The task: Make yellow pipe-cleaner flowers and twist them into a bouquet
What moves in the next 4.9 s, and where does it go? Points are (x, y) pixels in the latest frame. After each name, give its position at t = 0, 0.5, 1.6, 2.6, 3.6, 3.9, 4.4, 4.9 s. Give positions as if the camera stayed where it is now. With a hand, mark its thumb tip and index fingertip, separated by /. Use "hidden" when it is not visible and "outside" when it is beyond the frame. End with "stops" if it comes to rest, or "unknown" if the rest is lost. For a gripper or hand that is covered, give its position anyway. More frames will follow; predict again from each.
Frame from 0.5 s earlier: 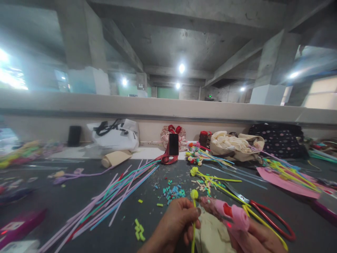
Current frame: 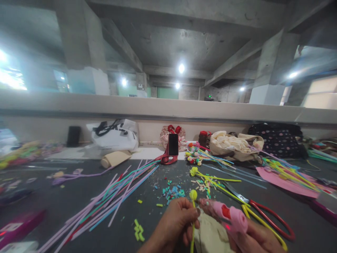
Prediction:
pink hot glue gun: hidden (234, 214) (217, 233) (220, 234) stops
yellow pipe-cleaner flower: (193, 217) (193, 217) (128, 215) (127, 210) (204, 210) (205, 218) (204, 222) (199, 223)
short yellow pipe-cleaner piece: hidden hidden hidden hidden hidden hidden (211, 216) (216, 210)
left hand: (200, 211)/(195, 214) (199, 208)/(194, 213) (147, 181)/(140, 188) (139, 181)/(135, 193) (210, 201)/(204, 210) (211, 207)/(207, 217) (212, 216)/(208, 226) (210, 216)/(204, 224)

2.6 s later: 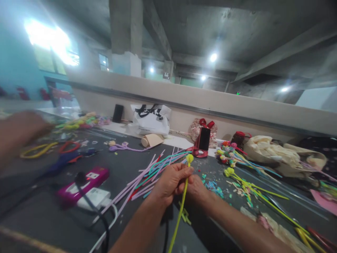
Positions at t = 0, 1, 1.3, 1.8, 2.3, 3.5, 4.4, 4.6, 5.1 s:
yellow pipe-cleaner flower: (185, 191) (264, 218) (265, 227) (266, 231) (256, 229) (263, 247) (260, 246) (263, 245) (269, 240)
short yellow pipe-cleaner piece: hidden hidden hidden (275, 228) (278, 223) (276, 234) (270, 235) (276, 234) hidden
left hand: (194, 167)/(190, 178) (274, 211)/(261, 218) (276, 219)/(265, 226) (277, 229)/(270, 237) (270, 226)/(261, 232) (266, 244)/outside (269, 245)/outside (269, 244)/(267, 252) (278, 244)/(269, 245)
right hand: (171, 188)/(170, 182) (274, 218)/(269, 218) (273, 221)/(271, 226) (279, 231)/(275, 235) (287, 226)/(289, 238) (283, 237)/(287, 247) (272, 234)/(279, 245) (284, 236)/(280, 240) (289, 240)/(274, 218)

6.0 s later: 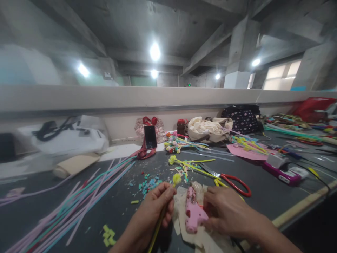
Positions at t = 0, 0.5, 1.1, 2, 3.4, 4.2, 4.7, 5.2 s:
pink hot glue gun: (194, 212) (200, 198) (202, 181) (178, 193) hidden (157, 191) (162, 185) (161, 187)
yellow pipe-cleaner flower: (166, 206) (159, 197) (166, 197) (151, 192) hidden (148, 187) (147, 201) (148, 209)
long translucent glue stick: (207, 155) (207, 155) (207, 155) (207, 155) (211, 158) (199, 183) (194, 195) (192, 185)
left hand: (176, 185)/(173, 196) (176, 191)/(167, 198) (177, 190)/(176, 194) (170, 181)/(167, 182) unknown
right hand: (210, 219)/(210, 211) (215, 200)/(212, 202) (210, 184)/(210, 190) (194, 206)/(192, 198) (191, 154)/(191, 150) (201, 188)/(195, 187) (201, 202)/(190, 195) (183, 201)/(179, 188)

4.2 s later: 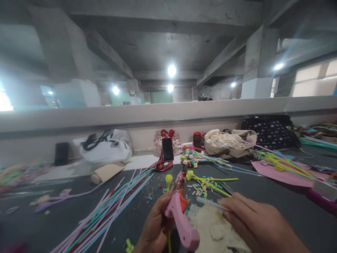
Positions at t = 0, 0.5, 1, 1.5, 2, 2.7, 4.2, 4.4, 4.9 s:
pink hot glue gun: (178, 209) (183, 203) (184, 205) (196, 189) (200, 187) (196, 186) (193, 186) (191, 187) (189, 189)
yellow pipe-cleaner flower: (168, 204) (168, 219) (169, 228) (163, 211) (158, 207) (167, 212) (172, 211) (175, 211) (171, 209)
long translucent glue stick: (224, 208) (218, 222) (214, 209) (220, 191) (220, 192) (214, 196) (205, 202) (203, 202) (200, 208)
left hand: (172, 194)/(175, 193) (176, 192)/(177, 198) (178, 193)/(178, 200) (172, 188)/(173, 189) (170, 188)/(168, 191) (171, 196)/(168, 215) (189, 202)/(183, 199) (189, 202)/(186, 198) (189, 206)/(180, 193)
right hand: (227, 215)/(220, 212) (228, 232)/(214, 221) (206, 227)/(201, 210) (214, 202)/(215, 225) (216, 197)/(212, 221) (207, 201)/(199, 219) (201, 206)/(190, 218) (199, 206)/(188, 217) (187, 214)/(181, 209)

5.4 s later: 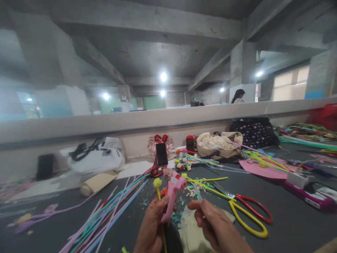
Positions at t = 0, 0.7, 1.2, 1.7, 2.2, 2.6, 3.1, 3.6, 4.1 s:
pink hot glue gun: (173, 188) (178, 189) (179, 189) (181, 189) (183, 198) (185, 199) (185, 196) stops
yellow pipe-cleaner flower: (160, 207) (164, 204) (162, 205) (164, 205) (165, 210) (167, 212) (168, 211) stops
long translucent glue stick: (200, 199) (203, 202) (205, 202) (207, 203) (209, 210) (211, 217) (210, 216) (210, 211) (210, 213)
left hand: (170, 197)/(170, 193) (178, 201)/(174, 192) (178, 200)/(170, 190) (180, 203)/(173, 191) (179, 211)/(175, 194) (181, 215)/(179, 197) (186, 214)/(183, 200) (185, 208)/(179, 193) (187, 210)/(182, 198)
right hand: (200, 199)/(190, 210) (205, 205)/(208, 226) (208, 207)/(206, 215) (210, 208)/(207, 219) unknown

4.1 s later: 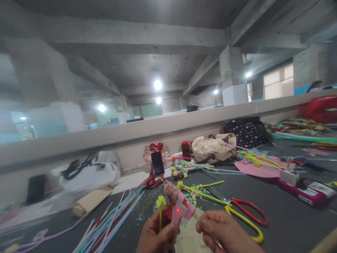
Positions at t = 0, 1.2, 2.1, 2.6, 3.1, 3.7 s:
pink hot glue gun: (179, 207) (181, 203) (216, 193) (218, 195) (220, 203) (222, 211)
yellow pipe-cleaner flower: (161, 223) (164, 224) (205, 216) (177, 224) (177, 228) (179, 234)
long translucent glue stick: (202, 223) (204, 217) (249, 212) (257, 190) (260, 195) (263, 201)
left hand: (178, 223)/(174, 210) (178, 221)/(175, 208) (217, 210)/(217, 201) (182, 214)/(189, 214) (179, 218)/(183, 224) (182, 226)/(188, 234)
right hand: (198, 219)/(197, 234) (199, 209)/(200, 224) (218, 204)/(215, 207) (221, 203)/(223, 215) unknown

